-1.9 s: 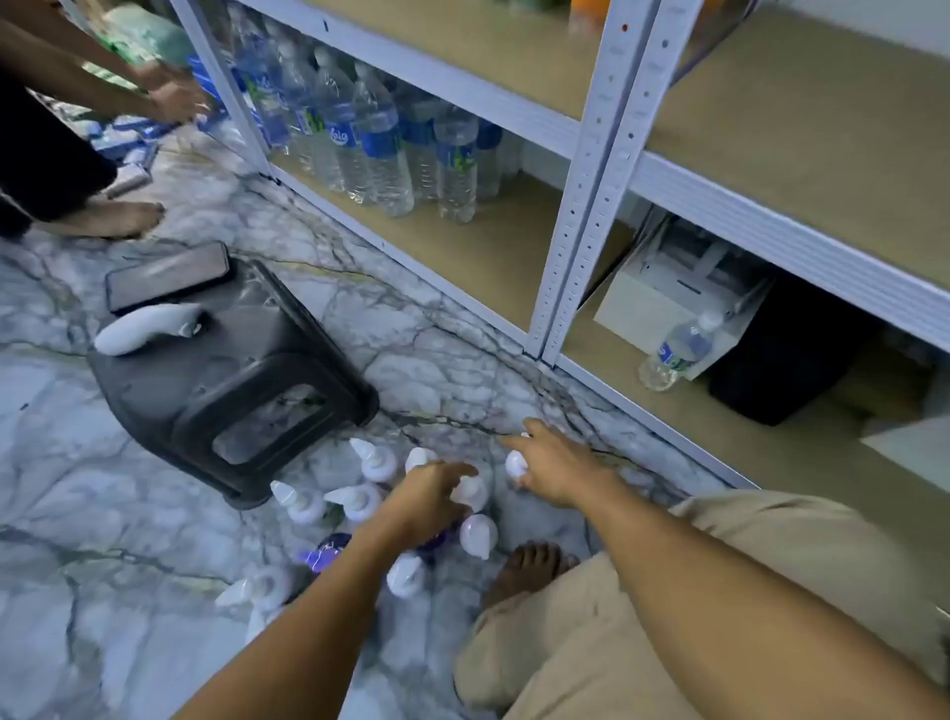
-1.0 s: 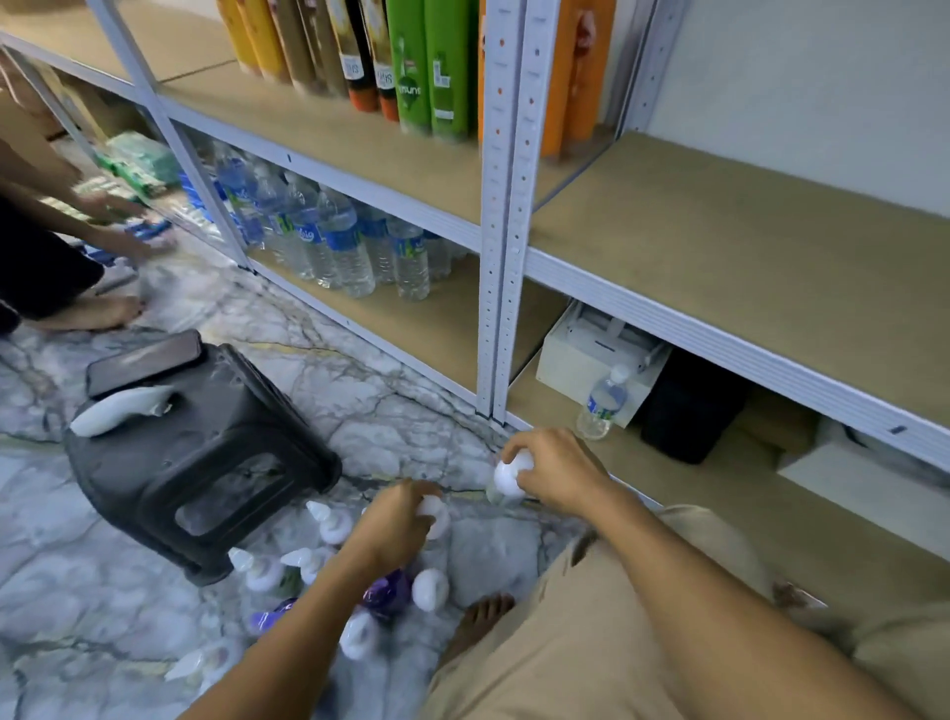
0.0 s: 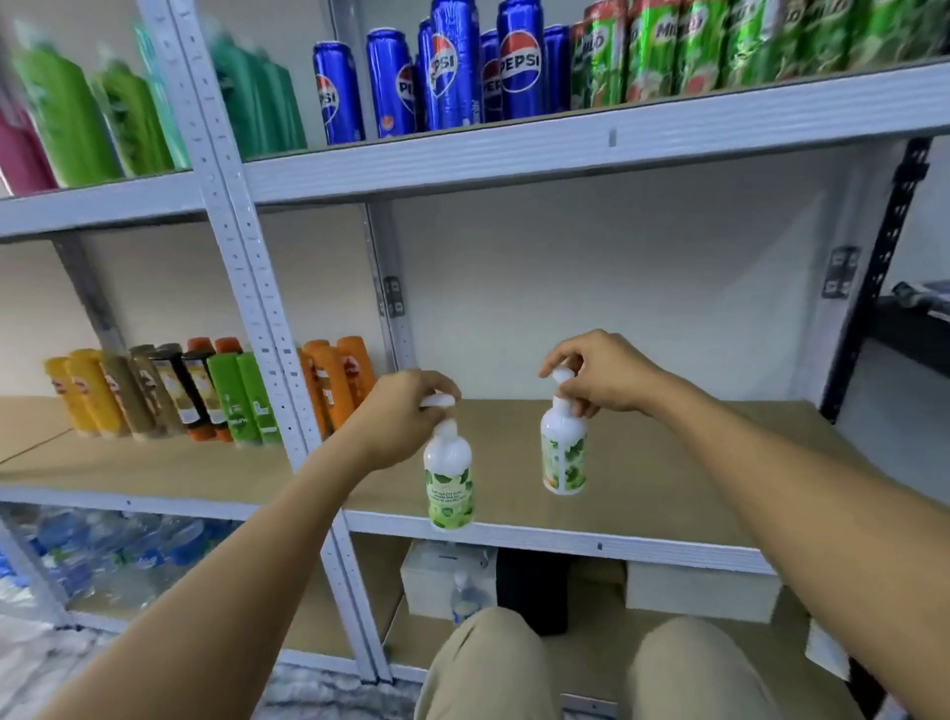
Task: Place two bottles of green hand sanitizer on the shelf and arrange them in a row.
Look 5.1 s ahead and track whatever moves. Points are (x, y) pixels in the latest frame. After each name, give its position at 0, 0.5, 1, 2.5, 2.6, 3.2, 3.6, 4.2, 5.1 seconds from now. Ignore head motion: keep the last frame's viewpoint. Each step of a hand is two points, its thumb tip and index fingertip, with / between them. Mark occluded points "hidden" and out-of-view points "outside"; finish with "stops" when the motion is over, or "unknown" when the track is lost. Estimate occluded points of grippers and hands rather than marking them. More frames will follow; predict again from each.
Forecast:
white pump bottle with green label: (448, 475) (489, 425) (497, 425) (521, 411) (519, 413) (519, 413) (518, 411) (467, 395) (431, 384)
white pump bottle with green label: (564, 444) (605, 417) (600, 431) stops
left hand: (446, 403)/(457, 393) (482, 358)/(496, 352) (488, 368)/(505, 361) (525, 407)/(497, 392) (523, 430)/(492, 412) (513, 452)/(496, 435) (536, 433)/(508, 418) (477, 417)/(459, 401) (440, 406)/(424, 390)
right hand: (577, 387)/(547, 379) (602, 375)/(588, 363) (600, 396)/(602, 360) (592, 462)/(621, 445) (590, 459)/(621, 442) (584, 440)/(614, 431) stops

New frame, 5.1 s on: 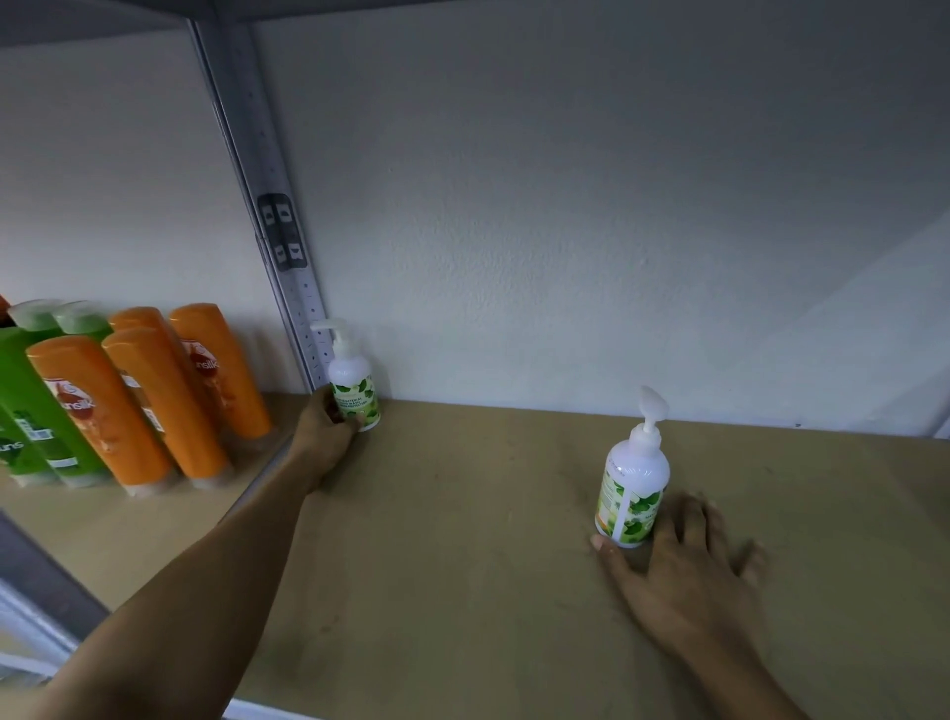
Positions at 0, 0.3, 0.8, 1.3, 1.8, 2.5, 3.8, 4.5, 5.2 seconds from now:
white pump bottle with green label: (632, 487) (632, 487) (632, 487) (632, 487) (632, 487) (632, 487) (452, 497) (421, 490) (403, 412)
left hand: (366, 424)/(343, 393) (378, 412)/(346, 401) (361, 413)/(334, 398) (363, 410)/(331, 396) (362, 411)/(333, 397) (455, 547)/(440, 522) (404, 576)/(376, 528) (449, 544)/(411, 499) (432, 431)/(405, 409)
right hand: (602, 534)/(659, 500) (604, 533)/(661, 496) (606, 536)/(664, 499) (605, 533)/(662, 496) (604, 533)/(662, 496) (606, 537)/(652, 506) (447, 567)/(468, 503) (469, 560)/(489, 494) (473, 554)/(488, 492)

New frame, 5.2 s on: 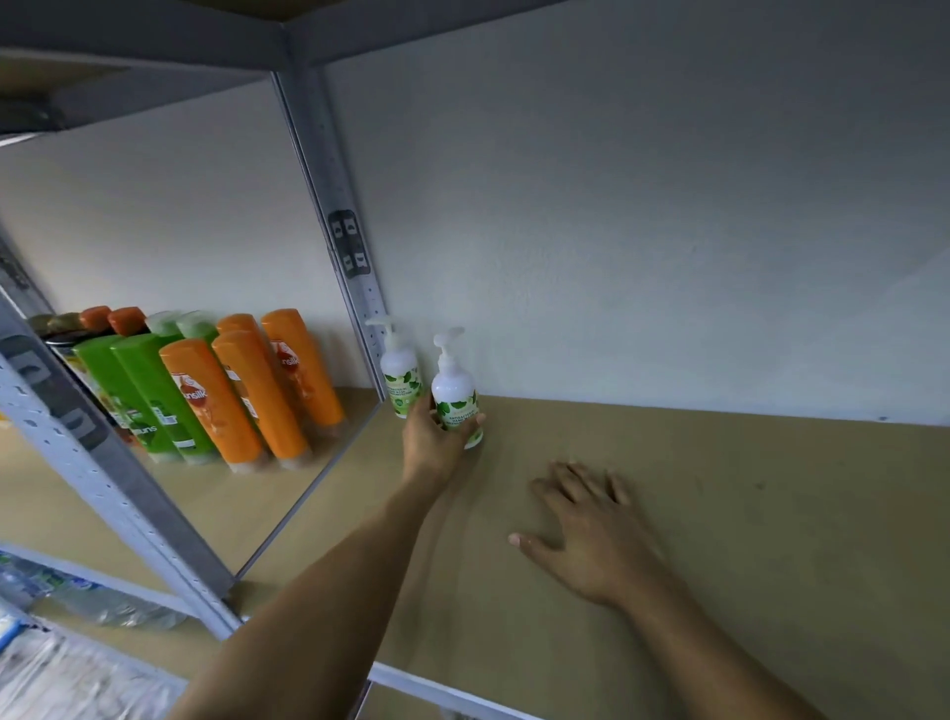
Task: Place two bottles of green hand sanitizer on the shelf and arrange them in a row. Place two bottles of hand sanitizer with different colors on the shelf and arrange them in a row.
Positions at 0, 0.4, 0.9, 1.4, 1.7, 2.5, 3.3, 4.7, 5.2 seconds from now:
white pump bottle with green label: (456, 402) (452, 387) (445, 384) stops
left hand: (481, 419)/(456, 398) (475, 404)/(451, 379) (463, 400)/(437, 386) (450, 402)/(435, 389) (402, 420)/(383, 404) (412, 405)/(396, 391) (450, 411)/(432, 410) (363, 676)/(366, 603) outside
right hand: (518, 532)/(535, 477) (517, 530)/(534, 474) (516, 529)/(533, 473) (514, 531)/(532, 474) (514, 531)/(532, 473) (509, 527)/(528, 471) (508, 527)/(530, 474) (448, 683)/(474, 593) outside

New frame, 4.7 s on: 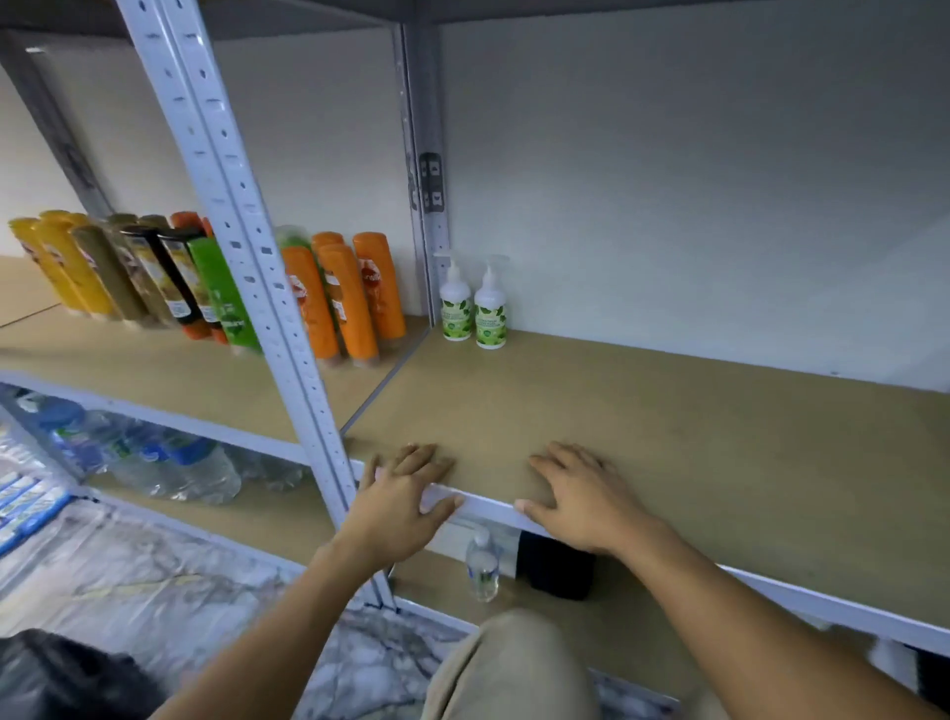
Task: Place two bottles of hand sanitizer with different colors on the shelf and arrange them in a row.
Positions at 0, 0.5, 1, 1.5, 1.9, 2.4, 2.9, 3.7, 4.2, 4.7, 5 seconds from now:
white pump bottle with blue label: hidden outside outside outside outside outside (489, 487) (565, 381) (580, 377) stops
white pump bottle with yellow-orange label: hidden outside outside outside outside (463, 638) (694, 435) (749, 434) stops
left hand: (459, 491)/(451, 454) outside outside outside outside outside (498, 417)/(501, 406) (583, 317)/(590, 307) (597, 321)/(606, 304) (554, 447)/(533, 421) (554, 451)/(539, 424)
right hand: (518, 499)/(531, 453) outside outside outside outside (460, 555)/(444, 549) (704, 362)/(687, 353) (750, 450)/(777, 412) (725, 479)/(755, 469) (725, 479)/(760, 465) (723, 478)/(759, 459)

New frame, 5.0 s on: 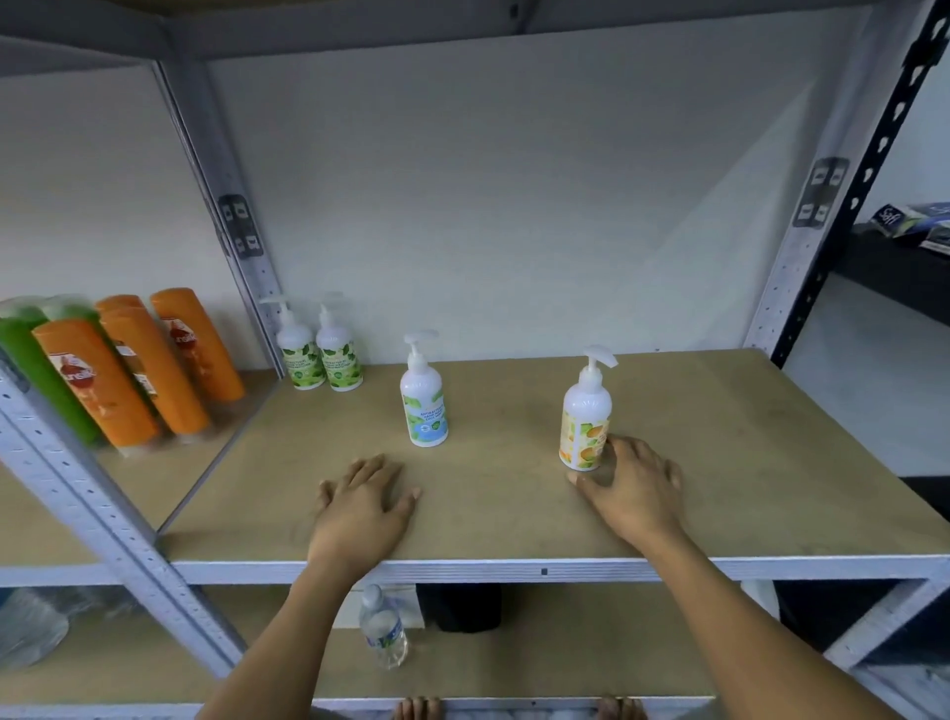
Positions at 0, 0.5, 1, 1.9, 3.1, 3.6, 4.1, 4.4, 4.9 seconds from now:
white pump bottle with blue label: (423, 402) (422, 400) (421, 389) (410, 356) stops
white pump bottle with yellow-orange label: (585, 422) (585, 422) (585, 422) (585, 422) (585, 422) (583, 419) (566, 414) (544, 365) (525, 340)
left hand: (412, 484)/(398, 458) (451, 429)/(411, 419) (447, 415)/(420, 409) (425, 381)/(403, 365) (419, 373)/(397, 363) (433, 410)/(404, 400) (415, 453)/(402, 423) (414, 449)/(399, 418) (414, 445)/(398, 415)
right hand: (572, 469)/(602, 442) (568, 462)/(604, 435) (566, 459)/(601, 416) (567, 457)/(600, 415) (566, 455)/(598, 413) (569, 458)/(587, 433) (560, 458)/(574, 411) (530, 398)/(553, 363) (507, 367)/(539, 344)

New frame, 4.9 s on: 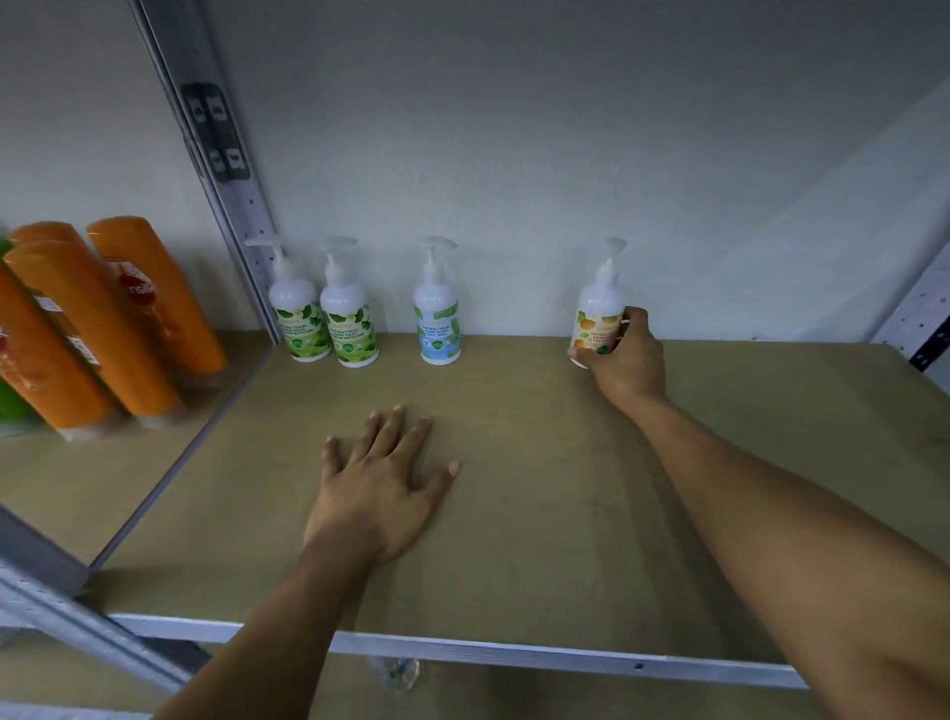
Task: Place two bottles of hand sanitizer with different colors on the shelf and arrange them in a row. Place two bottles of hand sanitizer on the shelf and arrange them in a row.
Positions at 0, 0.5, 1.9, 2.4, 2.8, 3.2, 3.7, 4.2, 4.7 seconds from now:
left hand: (450, 459)/(427, 410) (450, 459)/(427, 411) (451, 459)/(429, 412) (450, 462)/(425, 417) (444, 518)/(423, 464) outside unknown
right hand: (570, 351)/(613, 323) (583, 351)/(626, 318) (586, 357)/(614, 316) (570, 398)/(618, 362) (539, 532)/(562, 468) outside/(429, 670) outside outside outside

